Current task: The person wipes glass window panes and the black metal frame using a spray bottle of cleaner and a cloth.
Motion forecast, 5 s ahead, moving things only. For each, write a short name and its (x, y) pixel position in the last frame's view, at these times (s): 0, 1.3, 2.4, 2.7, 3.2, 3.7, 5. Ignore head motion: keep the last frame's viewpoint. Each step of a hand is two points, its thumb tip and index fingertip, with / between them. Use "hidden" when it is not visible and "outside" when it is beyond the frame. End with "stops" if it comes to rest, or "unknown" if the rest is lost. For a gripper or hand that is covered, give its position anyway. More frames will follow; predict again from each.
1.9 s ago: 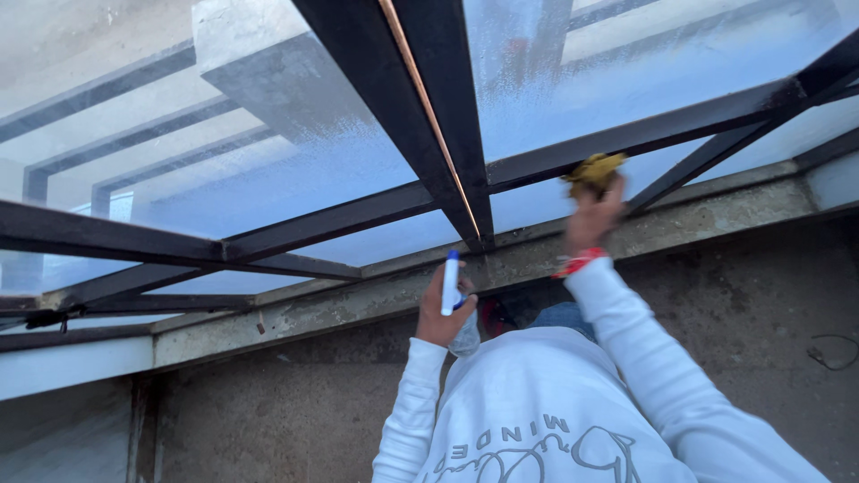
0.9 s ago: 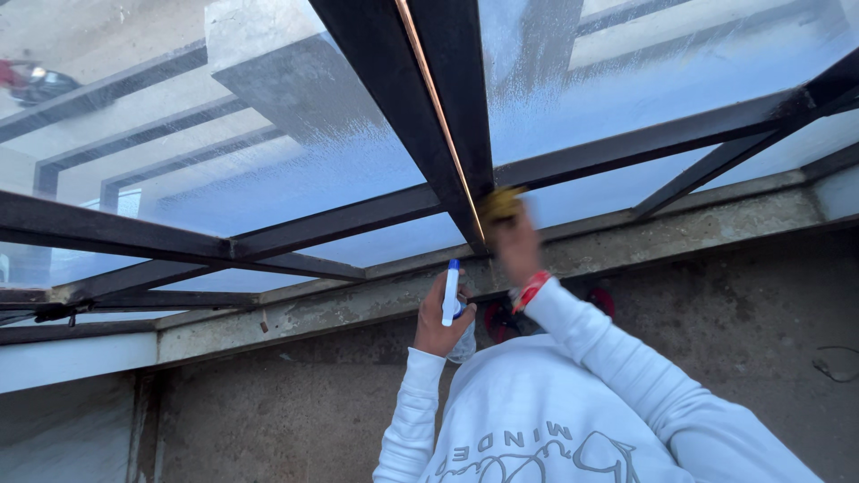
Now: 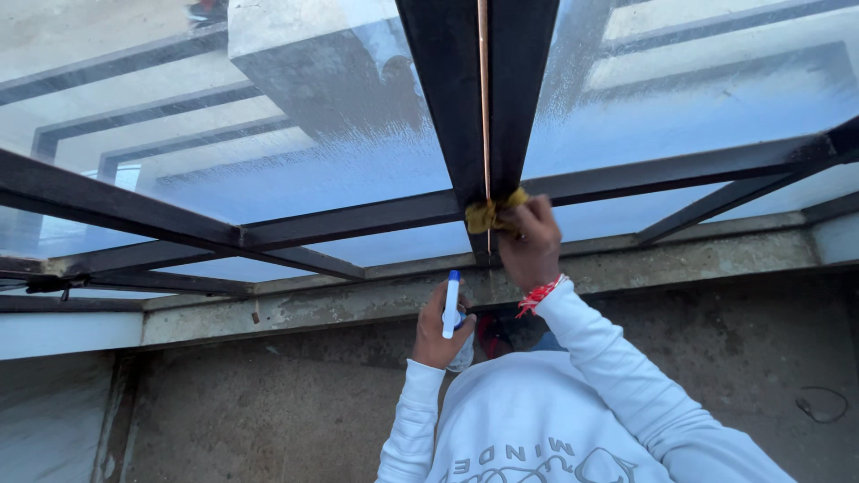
spray bottle with white and blue nozzle: (455, 319) (432, 310) (351, 283) (371, 286) (379, 284) (389, 284) (384, 301)
yellow cloth: (494, 215) (477, 202) (430, 223) (439, 181) (450, 172) (470, 251) (471, 249)
left hand: (473, 319)/(460, 280) (452, 310)/(437, 271) (365, 294)/(368, 252) (387, 293)/(386, 253) (394, 291)/(393, 252) (405, 293)/(407, 252) (400, 309)/(397, 267)
right hand: (502, 226)/(507, 211) (460, 207)/(476, 192) (431, 219)/(448, 202) (444, 186)/(452, 176) (470, 181)/(458, 161) (480, 262)/(480, 240) (479, 244)/(480, 236)

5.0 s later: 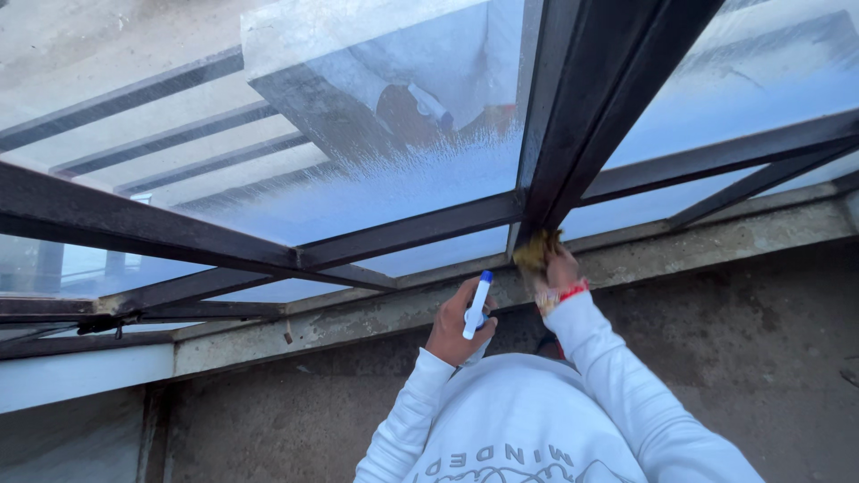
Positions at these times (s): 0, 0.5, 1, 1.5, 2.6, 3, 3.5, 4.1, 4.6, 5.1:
spray bottle with white and blue nozzle: (476, 315) (476, 312) (470, 314) (423, 325) (396, 336) (385, 331) (381, 339) (305, 336) (273, 343) (295, 338)
yellow cloth: (536, 251) (649, 150) (539, 243) (542, 205) (443, 222) (455, 224) (454, 223) (400, 240) (324, 266) (396, 250)
left hand: (494, 322)/(487, 279) (494, 318)/(487, 276) (492, 319)/(484, 276) (441, 325)/(433, 285) (413, 341)/(406, 300) (402, 330)/(391, 292) (399, 338)/(388, 299) (322, 339)/(317, 300) (288, 349)/(289, 310) (312, 344)/(309, 303)
right hand: (544, 245)/(543, 238) (638, 157)/(675, 150) (553, 236)/(558, 228) (547, 215)/(559, 207) (455, 245)/(446, 219) (463, 251)/(456, 218) (465, 256)/(462, 218) (416, 263)/(394, 225) (339, 283)/(321, 258) (391, 270)/(383, 245)

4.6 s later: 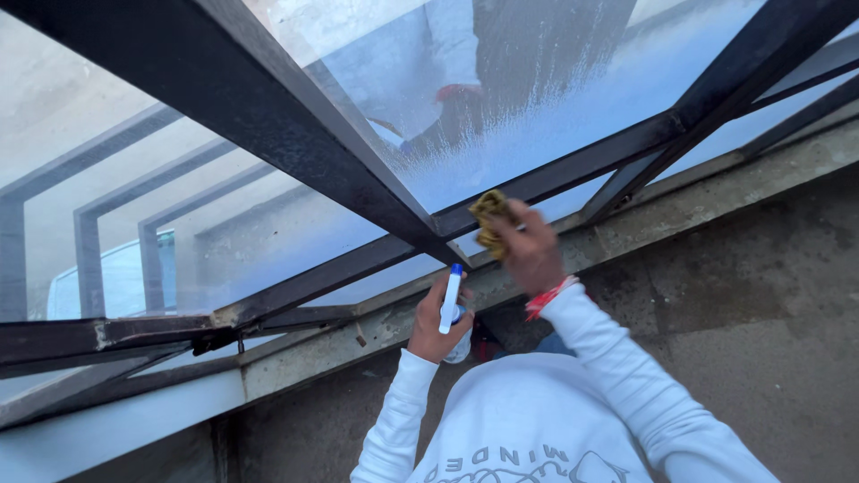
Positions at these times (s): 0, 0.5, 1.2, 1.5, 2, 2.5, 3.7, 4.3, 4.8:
spray bottle with white and blue nozzle: (452, 313) (482, 300) (533, 285) (529, 305) (507, 305) (484, 314) (476, 327) (496, 339) (461, 350)
yellow cloth: (493, 220) (576, 185) (559, 215) (727, 163) (607, 185) (531, 218) (511, 225) (493, 239) (539, 218)
left hand: (469, 315)/(461, 275) (500, 303)/(490, 260) (553, 288)/(545, 241) (550, 307)/(541, 261) (527, 305)/(518, 260) (503, 316)/(499, 276) (493, 330)/(482, 287) (513, 337)/(499, 294) (479, 351)/(467, 309)
right hand: (507, 237)/(495, 210) (569, 209)/(564, 181) (565, 214)/(580, 199) (705, 165)/(740, 156) (598, 190)/(627, 176) (519, 223)/(541, 210) (500, 241)/(518, 219) (498, 252)/(502, 235) (524, 224)/(542, 216)

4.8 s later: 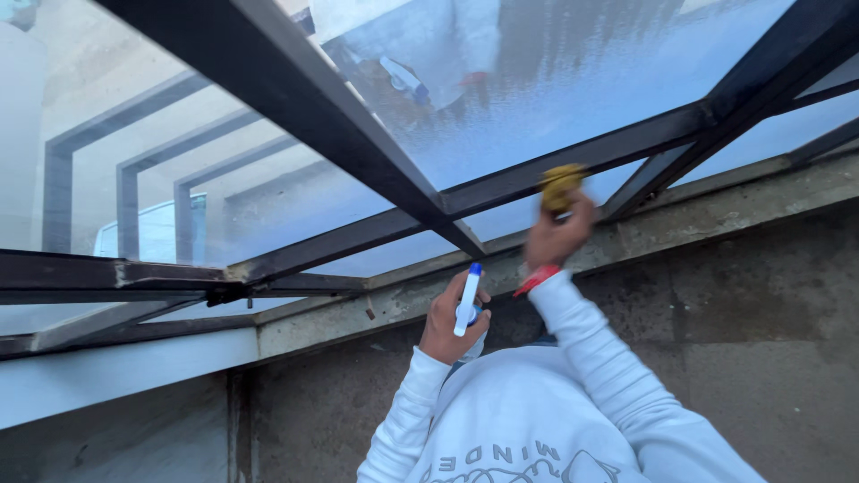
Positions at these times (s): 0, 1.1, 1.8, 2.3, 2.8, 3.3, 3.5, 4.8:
spray bottle with white and blue nozzle: (468, 311) (389, 339) (386, 340) (393, 341) (422, 323) (412, 329) stops
yellow cloth: (561, 188) (539, 213) (548, 217) (557, 209) (529, 247) (566, 224) (488, 224) (545, 172)
left hand: (486, 315)/(479, 271) (407, 344)/(400, 303) (403, 346)/(399, 306) (412, 344)/(406, 302) (437, 329)/(436, 295) (430, 332)/(421, 292) stops
right hand: (544, 194)/(564, 186) (516, 219)/(546, 213) (541, 219)/(559, 214) (544, 216)/(582, 215) (521, 258)/(536, 247) (554, 229)/(577, 220) (470, 230)/(492, 219) (539, 183)/(563, 164)

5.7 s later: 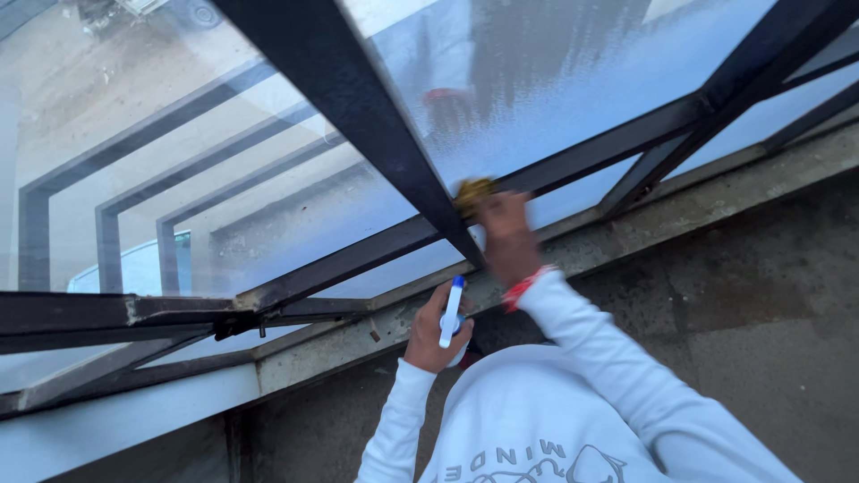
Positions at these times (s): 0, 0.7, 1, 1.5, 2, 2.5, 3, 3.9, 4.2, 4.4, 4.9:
spray bottle with white and blue nozzle: (452, 323) (466, 310) (479, 311) (461, 318) (433, 340) (409, 358) (439, 335) (396, 358) (386, 363) (374, 365) (385, 373)
yellow cloth: (474, 199) (556, 160) (685, 99) (481, 218) (382, 205) (452, 244) (500, 238) (457, 208) (434, 243) (427, 260) (455, 319)
left hand: (470, 323)/(459, 280) (485, 311)/(476, 268) (499, 313)/(491, 269) (479, 320)/(462, 279) (452, 338)/(435, 303) (427, 357)/(408, 319) (453, 336)/(442, 313) (414, 357)/(394, 322) (405, 361)/(385, 325) (392, 368)/(373, 330) (400, 378)/(388, 346)
right hand: (491, 219)/(481, 201) (550, 181)/(563, 172) (681, 118)/(709, 96) (476, 231)/(488, 216) (414, 215)/(391, 208) (459, 246)/(460, 231) (500, 242)/(510, 233) (448, 233)/(464, 212) (428, 249)/(428, 239) (427, 273)/(424, 267) (452, 332)/(461, 321)

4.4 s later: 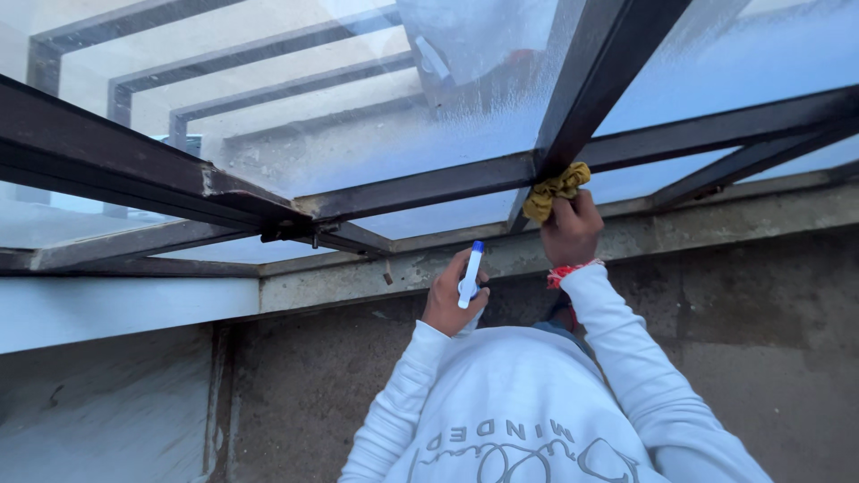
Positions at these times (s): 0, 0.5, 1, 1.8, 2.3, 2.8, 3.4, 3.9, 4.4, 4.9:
spray bottle with white and blue nozzle: (470, 286) (477, 297) (432, 326) (426, 331) (372, 326) (356, 336) (327, 340) (332, 341) (331, 340) (337, 346)
yellow cloth: (556, 190) (557, 261) (485, 213) (461, 195) (426, 208) (422, 217) (358, 226) (360, 216) (392, 211) (369, 210)
left hand: (486, 293)/(477, 250) (491, 305)/(486, 271) (449, 327)/(432, 289) (444, 333)/(432, 293) (390, 327)/(382, 288) (374, 336)/(365, 296) (346, 338)/(332, 299) (351, 339)/(338, 301) (350, 338)/(335, 301) (354, 343)/(338, 307)
right hand: (549, 205)/(552, 196) (549, 274)/(563, 264) (467, 223)/(485, 204) (454, 223)/(467, 194) (446, 231)/(442, 200) (431, 231)/(434, 203) (363, 234)/(360, 215) (362, 247)/(346, 228) (400, 231)/(393, 217) (380, 221)/(366, 202)

